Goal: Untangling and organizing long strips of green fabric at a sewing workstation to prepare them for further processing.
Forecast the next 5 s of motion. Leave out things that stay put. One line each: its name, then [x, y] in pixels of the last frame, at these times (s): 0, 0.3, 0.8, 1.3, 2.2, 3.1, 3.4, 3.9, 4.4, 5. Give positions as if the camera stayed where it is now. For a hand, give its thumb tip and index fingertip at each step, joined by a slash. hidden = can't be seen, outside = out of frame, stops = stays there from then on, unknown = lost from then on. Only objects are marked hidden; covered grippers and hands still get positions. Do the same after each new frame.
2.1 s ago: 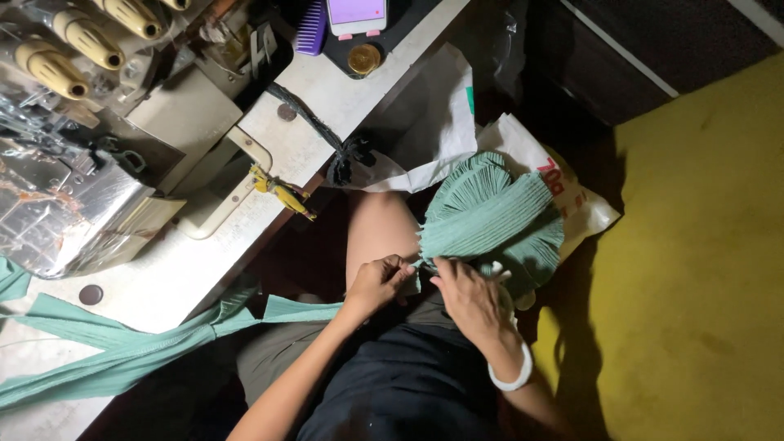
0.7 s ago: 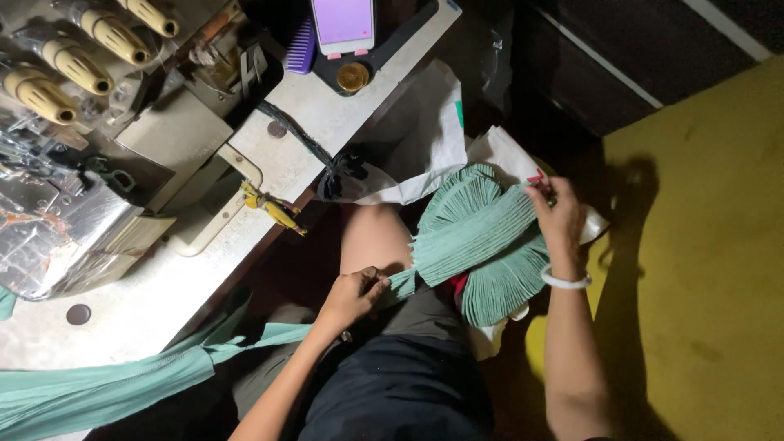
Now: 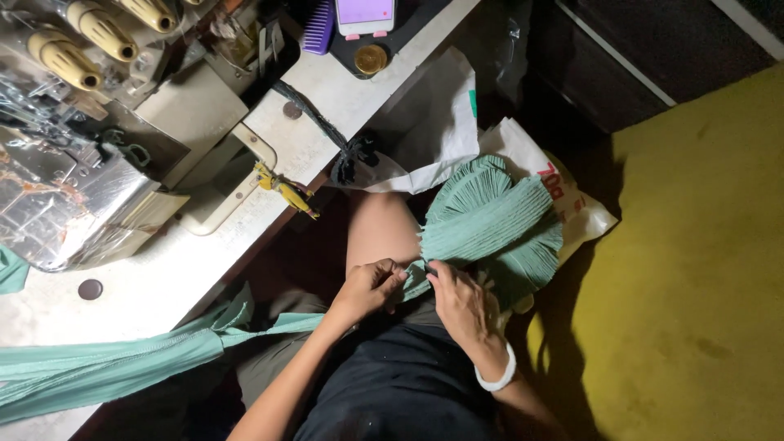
long chain of green fabric strips: [294, 322] [301, 334] [417, 320] [292, 327] [291, 349] [295, 304] [294, 312] [298, 314] [417, 334] [298, 316]
small thread snips: [434, 271] [459, 292] [619, 228] [512, 241] [496, 290] [569, 202] [454, 280] [443, 280] [660, 302] [573, 202]
left hand: [408, 275]/[401, 288] [430, 303]/[427, 312] [386, 328]/[388, 334] [402, 272]/[400, 275] [414, 325]/[399, 314] [383, 280]/[374, 282] [387, 283]/[379, 287] [399, 290]/[388, 299] [374, 353]/[386, 329] [406, 272]/[400, 276]
right hand: [428, 280]/[433, 265] [416, 304]/[424, 286] [595, 228]/[609, 234] [494, 237]/[509, 226] [465, 290]/[461, 291] [539, 197]/[575, 178] [442, 293]/[442, 273] [426, 285]/[434, 263] [631, 303]/[627, 291] [541, 194]/[583, 179]

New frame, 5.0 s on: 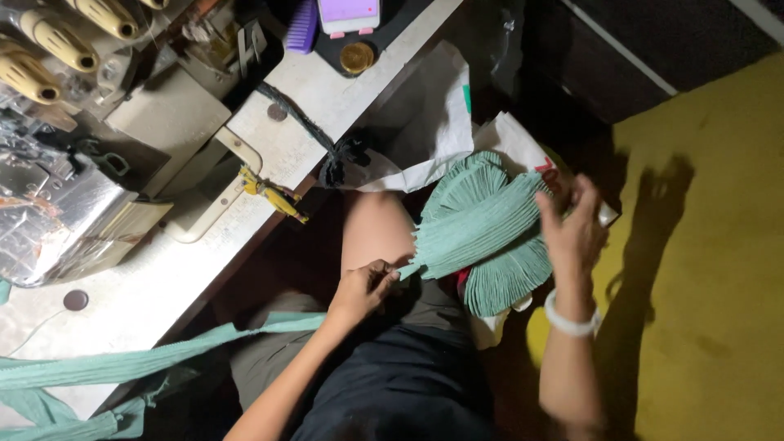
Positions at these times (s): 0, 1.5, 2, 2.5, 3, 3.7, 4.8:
long chain of green fabric strips: [292, 322] [282, 324] [292, 311] [294, 326] [428, 325] [298, 307] [428, 320]
small thread snips: [570, 202] [580, 200] [444, 282] [445, 298] [653, 271] [455, 287] [652, 261]
left hand: [400, 275]/[394, 279] [414, 289]/[398, 299] [410, 284]/[400, 283] [420, 291]/[412, 268] [372, 350]/[380, 346] [398, 282]/[397, 286] [382, 337]/[380, 341]
right hand: [537, 194]/[580, 178] [545, 198]/[555, 194] [440, 293]/[439, 272] [410, 309]/[419, 277] [621, 256]/[629, 257] [442, 296]/[447, 270] [625, 244]/[628, 247]

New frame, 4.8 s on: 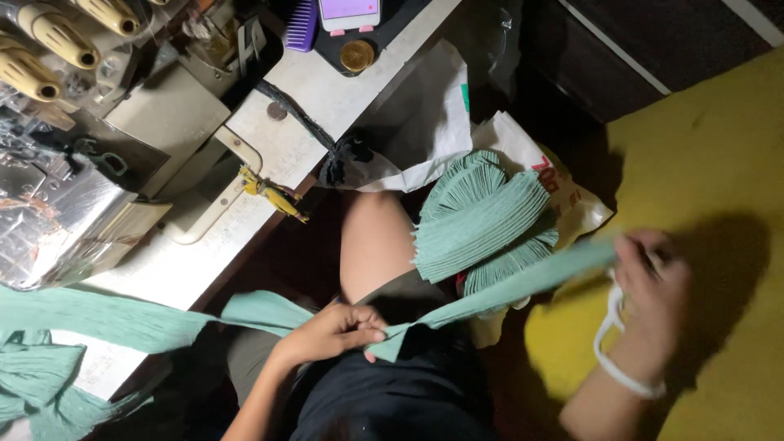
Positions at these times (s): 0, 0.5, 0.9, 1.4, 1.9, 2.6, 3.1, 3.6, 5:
long chain of green fabric strips: [429, 320] [284, 304] [291, 297] [290, 300] [428, 326] [288, 306] [291, 308] [443, 315] [276, 310]
small thread snips: [649, 258] [576, 204] [552, 226] [426, 274] [619, 275] [568, 208] [425, 275] [571, 279] [462, 301]
left hand: [383, 337]/[381, 341] [395, 286]/[389, 292] [392, 281]/[386, 289] [395, 283]/[386, 295] [389, 335]/[397, 320] [387, 293]/[377, 295] [393, 298]/[387, 301] [408, 332]/[404, 322] [428, 320]/[423, 325]
right hand: [623, 242]/[626, 245] [552, 189]/[557, 188] [525, 208]/[568, 197] [429, 283]/[429, 266] [591, 269]/[597, 266] [538, 197]/[581, 179] [430, 283]/[427, 267] [539, 277]/[548, 267] [432, 312]/[428, 283]

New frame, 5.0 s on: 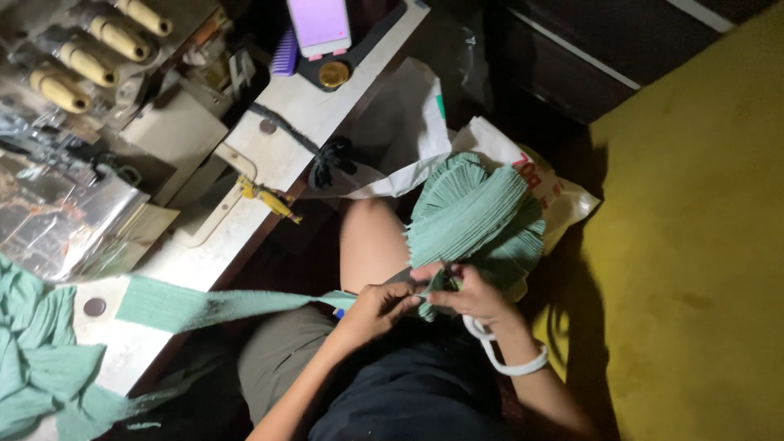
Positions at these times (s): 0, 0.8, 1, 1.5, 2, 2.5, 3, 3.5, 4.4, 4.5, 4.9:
long chain of green fabric strips: [276, 303] [291, 299] [291, 299] [301, 296] [440, 283] [290, 291] [288, 293] [424, 307] [296, 301] [294, 301] [301, 297]
small thread snips: [451, 283] [507, 221] [437, 270] [446, 287] [603, 203] [477, 249] [421, 273] [553, 258] [421, 279] [417, 277] [465, 288]
left hand: [418, 301]/[414, 307] [393, 282]/[387, 284] [394, 281]/[388, 285] [413, 290]/[410, 293] [394, 320]/[391, 333] [395, 282]/[383, 280] [398, 285]/[384, 289] [391, 319]/[395, 312] [395, 281]/[389, 286] [396, 282]/[391, 287] [420, 304]/[413, 301]
right hand: [423, 295]/[418, 271] [490, 221]/[512, 203] [435, 283]/[430, 262] [414, 309]/[417, 267] [579, 193]/[582, 191] [464, 252]/[474, 236] [419, 283]/[420, 266] [523, 256]/[539, 259] [421, 288]/[420, 269] [416, 285]/[412, 265] [432, 295]/[435, 286]

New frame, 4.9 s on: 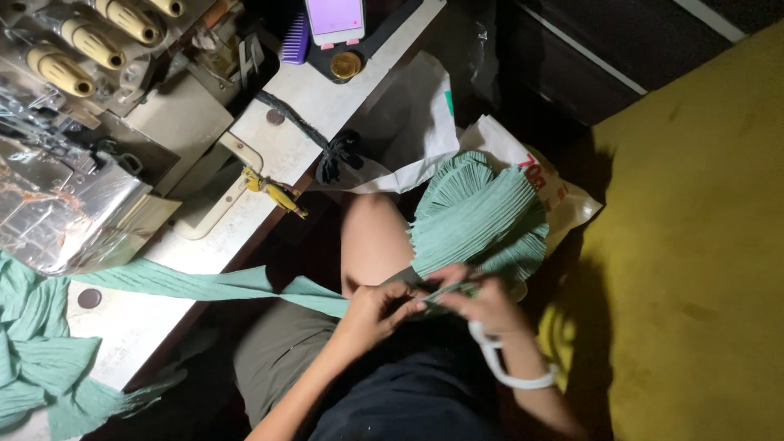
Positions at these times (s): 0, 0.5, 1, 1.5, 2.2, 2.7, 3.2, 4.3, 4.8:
long chain of green fabric strips: [304, 294] [293, 309] [290, 302] [305, 303] [415, 292] [298, 304] [297, 297] [291, 290] [293, 298]
small thread snips: [470, 290] [547, 183] [438, 275] [455, 296] [586, 211] [470, 258] [432, 278] [526, 221] [424, 269]
left hand: [425, 306]/[418, 302] [401, 281]/[382, 296] [400, 276]/[395, 282] [423, 301]/[417, 304] [387, 307]/[382, 308] [396, 274]/[391, 279] [396, 275]/[393, 279] [410, 275]/[402, 273] [414, 272]/[406, 270]
right hand: [436, 296]/[440, 287] [522, 181]/[534, 180] [435, 287]/[437, 267] [414, 309]/[425, 290] [554, 211]/[565, 215] [459, 266]/[465, 246] [433, 285]/[435, 274] [497, 214]/[529, 198] [423, 281]/[427, 265]

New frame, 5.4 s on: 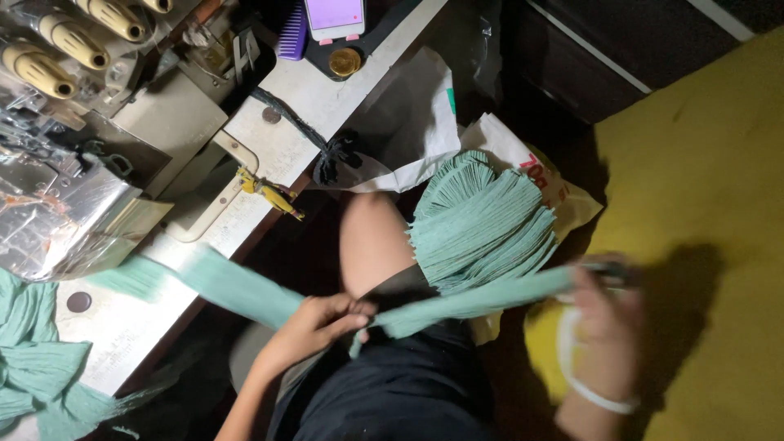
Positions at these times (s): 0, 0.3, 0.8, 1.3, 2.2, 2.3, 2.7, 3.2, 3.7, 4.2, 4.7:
long chain of green fabric strips: [423, 315] [406, 317] [297, 293] [301, 301] [298, 293] [299, 299] [299, 291] [422, 316] [298, 294] [301, 296] [293, 307]
small thread snips: [606, 274] [593, 200] [454, 265] [442, 290] [546, 204] [483, 253] [433, 271] [596, 280] [560, 194] [430, 270] [501, 292]
left hand: [365, 320]/[372, 314] [396, 310]/[385, 317] [395, 275]/[387, 276] [403, 285]/[402, 284] [405, 278]/[397, 281] [403, 278]/[396, 282] [409, 281]/[400, 289] [384, 326]/[394, 313] [413, 279]/[404, 282] [410, 280]/[407, 283] [411, 307]/[404, 312]
right hand: [580, 269]/[592, 263] [564, 190]/[574, 193] [454, 275]/[457, 257] [415, 299]/[424, 260] [517, 199]/[544, 188] [467, 255]/[482, 237] [435, 282]/[438, 267] [567, 281]/[574, 272] [537, 185]/[558, 179] [430, 279]/[434, 261] [463, 285]/[469, 283]

